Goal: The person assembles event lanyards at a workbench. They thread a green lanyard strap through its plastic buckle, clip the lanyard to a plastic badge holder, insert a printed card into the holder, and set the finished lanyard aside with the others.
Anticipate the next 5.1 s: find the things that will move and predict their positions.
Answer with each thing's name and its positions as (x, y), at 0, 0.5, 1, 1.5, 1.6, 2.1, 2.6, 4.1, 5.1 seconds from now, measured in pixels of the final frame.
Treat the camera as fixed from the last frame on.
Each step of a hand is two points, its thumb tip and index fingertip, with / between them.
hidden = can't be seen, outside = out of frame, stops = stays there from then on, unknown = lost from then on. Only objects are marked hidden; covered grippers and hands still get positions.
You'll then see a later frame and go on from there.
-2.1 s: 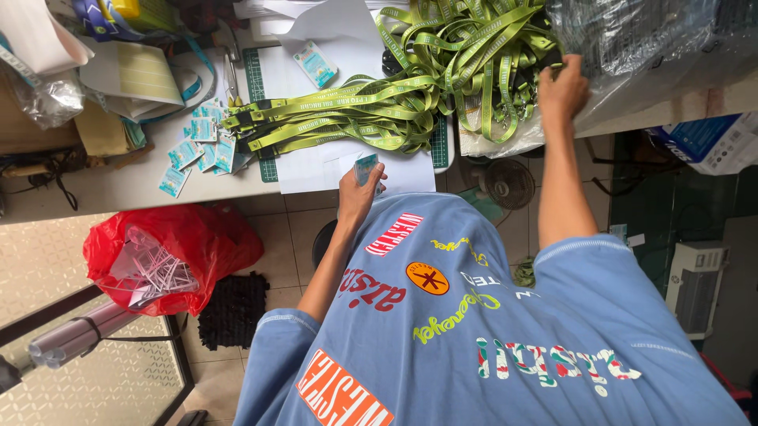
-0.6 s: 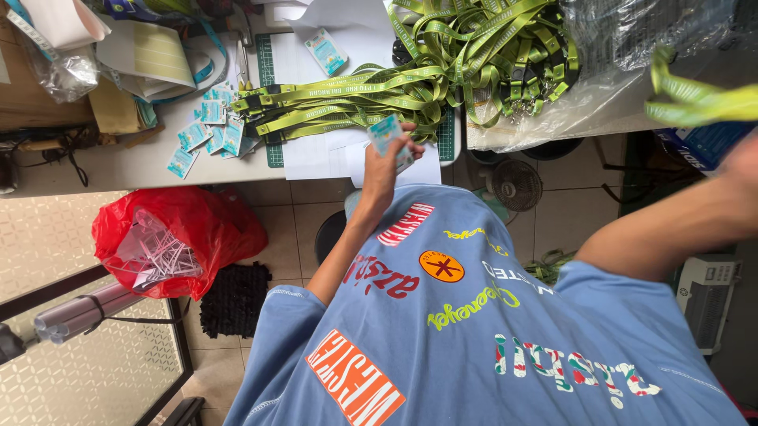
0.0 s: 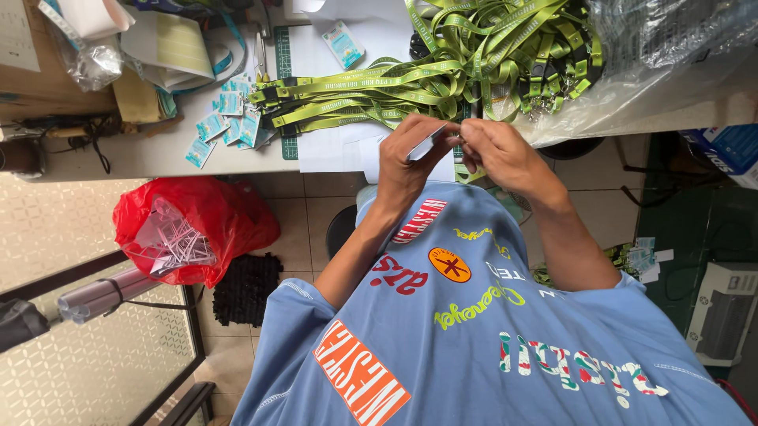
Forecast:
small stack of teal cards: (426, 144) (430, 145) (413, 123) (433, 132) (427, 130) (184, 124) (330, 164) (423, 129) (412, 132)
green lanyard: (469, 148) (461, 141) (467, 147) (469, 126) (461, 126) (340, 106) hidden hidden hidden
green lanyard: hidden hidden hidden hidden hidden hidden (556, 77) (470, 145) (468, 148)
left hand: (455, 139)/(454, 125) (446, 138)/(440, 125) (403, 122)/(421, 107) (427, 131)/(431, 128) (416, 128)/(419, 123) (182, 111)/(192, 109) (319, 144)/(332, 147) (451, 130)/(455, 121) (410, 120)/(434, 112)
right hand: (466, 125)/(466, 151) (458, 118)/(463, 142) (472, 113)/(469, 129) (470, 112)/(468, 125) (458, 115)/(461, 122) (429, 119)/(439, 104) (535, 77)/(561, 66) (472, 128)/(471, 150) (467, 108)/(471, 136)

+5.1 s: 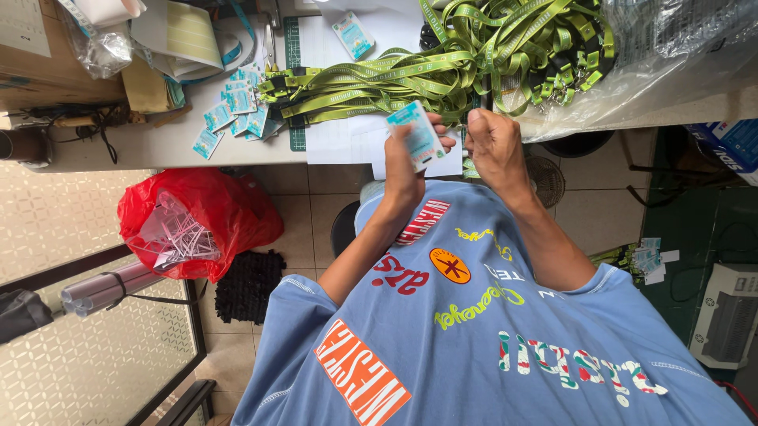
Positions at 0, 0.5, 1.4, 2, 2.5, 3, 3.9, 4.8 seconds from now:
small stack of teal cards: (416, 134) (443, 125) (173, 122) hidden hidden hidden hidden hidden
thick stack of teal cards: (352, 35) (352, 35) (352, 35) (352, 35) (352, 35) (349, 27) (390, 41) (434, 113)
green lanyard: (471, 151) (470, 132) (322, 119) (319, 92) stops
green lanyard: hidden hidden hidden (587, 74) (667, 5) (644, 63) (602, 171) (500, 162)
left hand: (415, 122)/(438, 114) (435, 127)/(445, 130) (163, 111)/(179, 114) (319, 147)/(317, 137) (382, 124)/(379, 124) (369, 20)/(314, 9) (411, 47)/(392, 30) (433, 100)/(456, 86)
right hand: (471, 112)/(474, 139) (471, 117)/(464, 143) (431, 128)/(441, 119) (563, 82)/(591, 61) (639, 72)/(657, 59) unknown

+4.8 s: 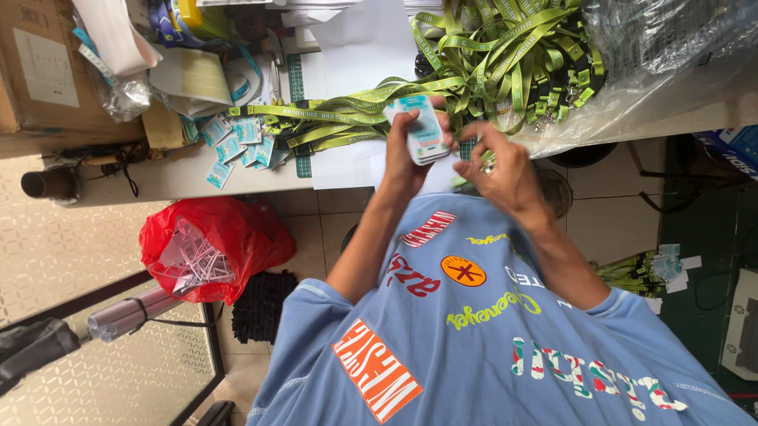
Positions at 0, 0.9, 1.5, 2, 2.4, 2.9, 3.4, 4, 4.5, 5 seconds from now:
thick stack of teal cards: (419, 128) (429, 158) (426, 159) (436, 169) (428, 161) (420, 152) (419, 157) (212, 147) (307, 188) (386, 172)
green lanyard: (483, 169) (494, 164) (482, 168) (482, 177) (478, 163) (468, 164) (457, 156) (347, 100) (357, 72) (357, 72)
green lanyard: hidden hidden hidden hidden hidden hidden hidden hidden (567, 86) (588, 89)
teal printed card: hidden hidden hidden hidden hidden (433, 143) (429, 145) (219, 135) (242, 102) (242, 102)
left hand: (418, 117)/(439, 102) (446, 155)/(455, 148) (444, 170)/(455, 146) (453, 185)/(471, 158) (439, 151)/(451, 136) (420, 152)/(420, 142) (417, 156)/(420, 152) (203, 130)/(212, 122) (307, 171)/(303, 167) (394, 164)/(399, 166)
right hand: (452, 169)/(465, 140) (500, 138)/(488, 116) (480, 147)/(467, 146) (483, 150)/(462, 163) (486, 139)/(477, 165) (473, 147)/(469, 173) (457, 149)/(452, 162) (436, 106)/(450, 106) (541, 89)/(557, 83) (593, 90)/(597, 75)

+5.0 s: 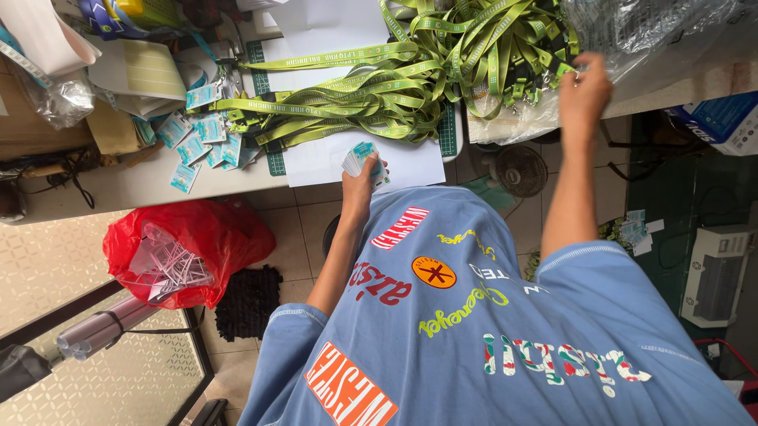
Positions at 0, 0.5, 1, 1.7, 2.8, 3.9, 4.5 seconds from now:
thick stack of teal cards: (365, 163) (387, 147) (414, 164) (397, 150) (238, 144) (364, 164) (399, 148)
green lanyard: (566, 69) (609, 92) (461, 157) (456, 166) (372, 143) hidden hidden
green lanyard: hidden hidden hidden hidden hidden (556, 44) (634, 58)
left hand: (373, 156)/(378, 157) (392, 144)/(397, 132) (437, 173)/(445, 140) (396, 149)/(413, 128) (239, 137)/(239, 131) (374, 156)/(379, 155) (416, 145)/(422, 141)
right hand: (571, 70)/(574, 54) (718, 116)/(702, 127) (464, 148)/(458, 149) (464, 127)/(458, 150) (434, 154)/(443, 146) (571, 32)/(567, 39) (616, 95)/(611, 85)

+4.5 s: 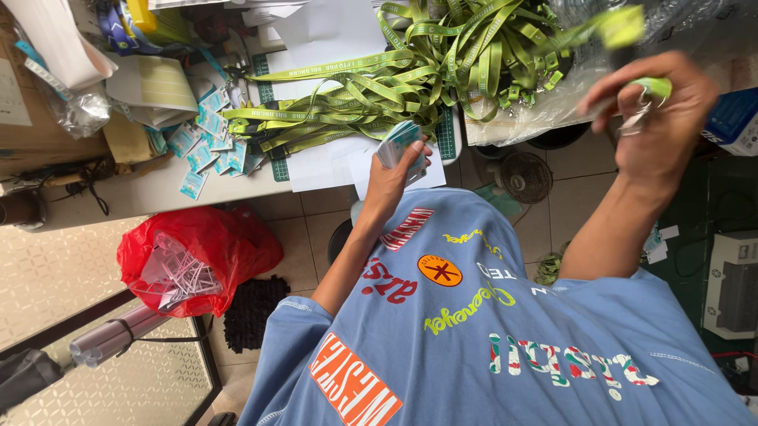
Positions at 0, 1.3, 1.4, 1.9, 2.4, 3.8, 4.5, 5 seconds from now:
thick stack of teal cards: (402, 148) (394, 155) (385, 149) (393, 148) (387, 152) (362, 165) (387, 155) (390, 145)
green lanyard: (622, 47) (430, 148) (431, 150) (430, 143) (426, 145) hidden hidden hidden
green lanyard: hidden hidden hidden hidden hidden (537, 72) (638, 119) (440, 162)
left hand: (418, 144)/(424, 141) (417, 149)/(408, 133) (401, 144)/(401, 126) (393, 139)/(393, 134) (386, 146)/(387, 139) (369, 153)/(377, 156) (401, 146)/(409, 142) (416, 147)/(416, 133)
right hand: (607, 84)/(602, 74) (427, 131)/(425, 157) (430, 128)/(432, 156) (432, 129)/(433, 158) (421, 138)/(425, 145) (541, 64)/(541, 53) (616, 124)/(600, 122) (442, 155)/(437, 171)

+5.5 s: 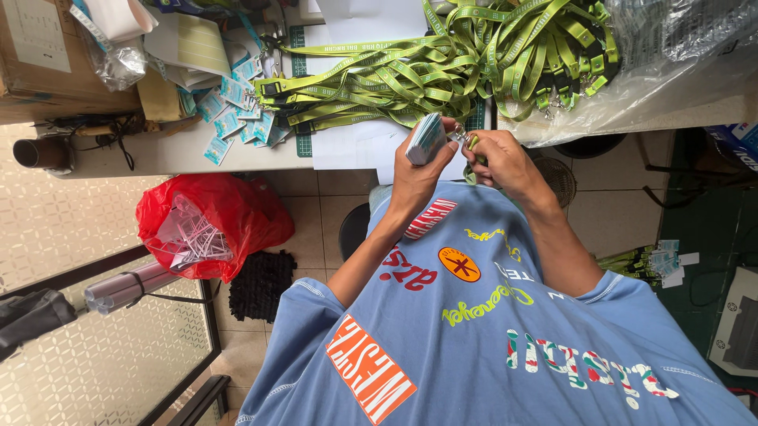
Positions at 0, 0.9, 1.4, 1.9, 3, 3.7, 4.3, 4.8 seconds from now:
thick stack of teal cards: (426, 138) (420, 104) (441, 117) (422, 134) (345, 134) (259, 153) (390, 147) (415, 138)
green lanyard: (473, 154) (457, 139) (465, 142) (467, 138) (436, 144) hidden hidden hidden
green lanyard: hidden hidden hidden hidden hidden (598, 63) (607, 49) (683, 147)
left hand: (454, 143)/(453, 125) (442, 109)/(441, 98) (453, 122)/(449, 103) (431, 133)/(439, 113) (343, 128)/(343, 121) (245, 124)/(252, 127) (399, 135)/(404, 136) (432, 133)/(438, 128)
right hand: (473, 146)/(472, 162) (456, 104)/(454, 116) (471, 95)/(469, 117) (476, 123)/(473, 147) (452, 150)/(462, 149) (575, 70)/(588, 54) (636, 61)/(635, 47) (637, 138)/(650, 113)

